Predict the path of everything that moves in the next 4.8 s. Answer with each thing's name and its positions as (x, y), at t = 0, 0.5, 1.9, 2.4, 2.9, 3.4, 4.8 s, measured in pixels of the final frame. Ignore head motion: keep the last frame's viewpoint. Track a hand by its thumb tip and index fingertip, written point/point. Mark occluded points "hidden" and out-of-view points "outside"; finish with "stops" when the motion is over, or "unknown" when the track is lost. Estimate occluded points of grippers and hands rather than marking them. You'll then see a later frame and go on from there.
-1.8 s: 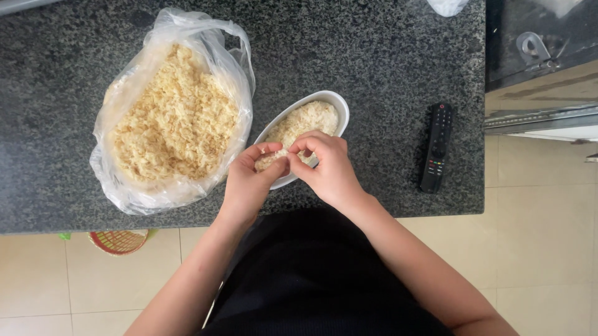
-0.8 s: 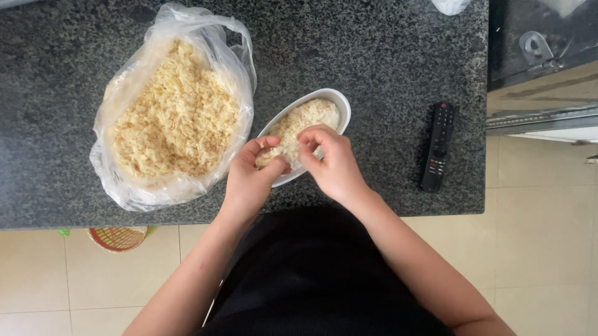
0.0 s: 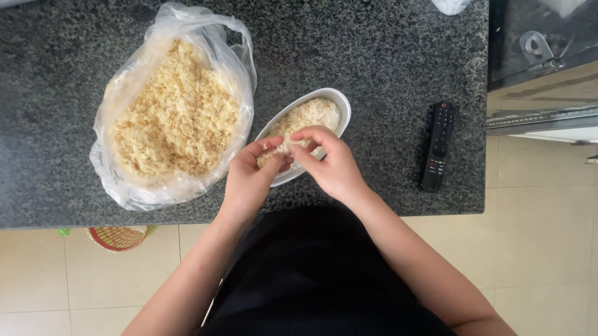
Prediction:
clump of pale shredded meat floss: (277, 151) (278, 151) (276, 162) (267, 155) (267, 156) (267, 153) (259, 153)
right hand: (296, 151)/(296, 137) (296, 148)/(298, 134) (291, 162)/(288, 151) (297, 150)/(300, 149) (293, 149)/(295, 146) (291, 155)/(291, 153) (298, 145)/(300, 143)

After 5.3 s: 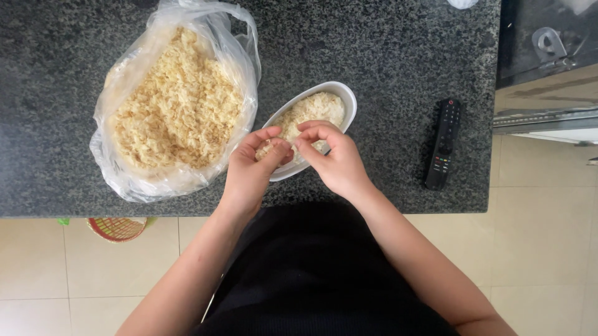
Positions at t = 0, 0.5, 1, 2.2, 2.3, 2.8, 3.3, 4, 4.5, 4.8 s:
clump of pale shredded meat floss: (265, 149) (270, 154) (275, 145) (274, 150) (272, 150) (271, 149) (270, 154) (267, 155) (274, 162) (273, 160)
left hand: (283, 145)/(281, 132) (261, 136)/(277, 128) (276, 149)/(279, 129) (275, 140)/(276, 131) (275, 142)/(277, 131) (278, 145)/(279, 131) (288, 147)/(293, 148) (283, 147)/(288, 149) (273, 140)/(277, 148) (282, 147)/(289, 144)
right hand: (299, 144)/(300, 143) (307, 137)/(309, 132) (299, 142)/(305, 140) (298, 146)/(304, 139) (288, 154)/(299, 147) (290, 155)/(292, 146) (297, 144)/(301, 142) (297, 149)/(302, 145) (315, 133)/(312, 132) (307, 142)/(304, 142)

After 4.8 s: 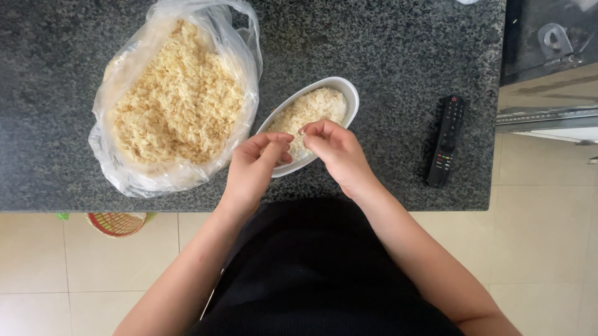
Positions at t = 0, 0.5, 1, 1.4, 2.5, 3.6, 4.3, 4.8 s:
left hand: (283, 143)/(290, 140) (295, 151)/(295, 149) (281, 140)/(290, 147) (273, 142)/(286, 134) (277, 137)/(285, 142) (288, 147)/(290, 149) stops
right hand: (309, 139)/(306, 139) (308, 139)/(307, 137) (323, 123)/(312, 130) (294, 151)/(295, 144) (306, 133)/(301, 133) (301, 139)/(296, 141) (312, 131)/(311, 129) (300, 145)/(294, 131)

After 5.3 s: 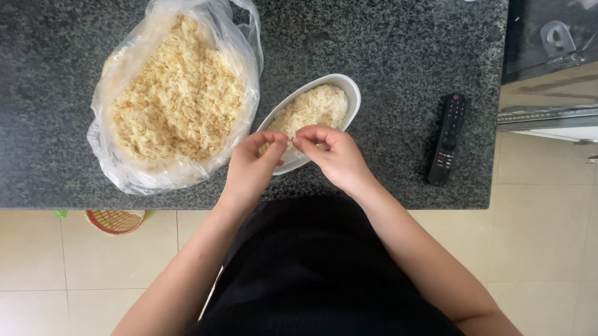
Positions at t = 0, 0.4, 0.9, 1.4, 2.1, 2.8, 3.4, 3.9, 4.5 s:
clump of pale shredded meat floss: (265, 148) (268, 150) (268, 151) (268, 150) (281, 147) (270, 143) (270, 143) (272, 141) (279, 155)
left hand: (283, 141)/(285, 140) (288, 145)/(287, 146) (288, 148)/(286, 146) (287, 148)/(286, 147) (270, 134)/(281, 124) (284, 141)/(283, 130) stops
right hand: (298, 142)/(295, 141) (299, 147)/(300, 144) (303, 143)/(306, 142) (303, 140)/(303, 140) (297, 144)/(295, 133) (306, 139)/(309, 136) (302, 142)/(305, 140) (299, 144)/(299, 129) (305, 132)/(308, 120)

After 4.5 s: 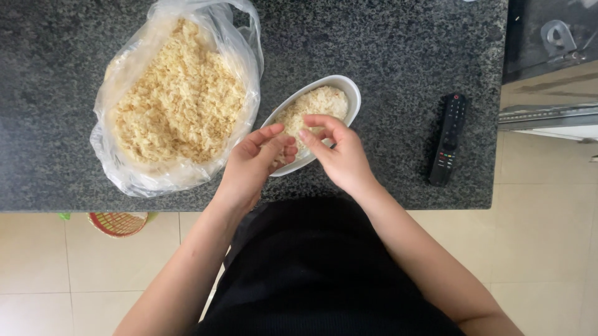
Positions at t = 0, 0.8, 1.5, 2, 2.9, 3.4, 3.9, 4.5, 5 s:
clump of pale shredded meat floss: (278, 157) (274, 147) (269, 151) (269, 152) (269, 149) (272, 146) (283, 146) (282, 153) (278, 152)
left hand: (281, 140)/(283, 129) (277, 140)/(282, 133) (288, 146)/(291, 146) (291, 148)/(287, 145) (287, 146)/(287, 146) (284, 144)/(287, 133) (282, 143)/(284, 124) (276, 140)/(282, 124) (275, 145)/(277, 119)
right hand: (304, 134)/(306, 122) (300, 140)/(302, 138) (297, 149)/(303, 144) (297, 146)/(300, 141) (310, 136)/(312, 133) (301, 139)/(298, 135) (294, 148)/(301, 142) (293, 148)/(297, 136) (288, 163)/(291, 143)

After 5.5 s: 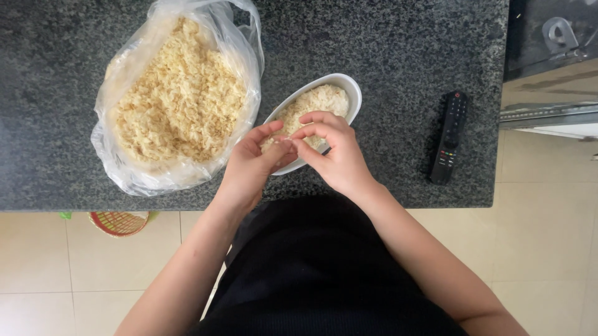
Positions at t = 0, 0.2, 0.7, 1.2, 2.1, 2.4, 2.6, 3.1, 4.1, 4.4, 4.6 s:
clump of pale shredded meat floss: (272, 143) (268, 144) (269, 144) (278, 157) (277, 139) stops
left hand: (283, 142)/(281, 125) (281, 142)/(278, 127) (281, 141)/(279, 127) (269, 131)/(284, 126) (278, 140)/(283, 131) (283, 143)/(283, 131) (283, 141)/(283, 131) (283, 142)/(283, 130) (281, 141)/(281, 129) (286, 143)/(285, 128) (285, 147)/(283, 129)
right hand: (298, 143)/(299, 138) (300, 143)/(305, 139) (299, 142)/(305, 138) (297, 145)/(301, 134) (307, 132)/(308, 127) (297, 142)/(303, 138) (299, 140)/(306, 136) (296, 148)/(302, 140) (309, 131)/(312, 131) (298, 142)/(303, 140) (295, 148)/(300, 143)

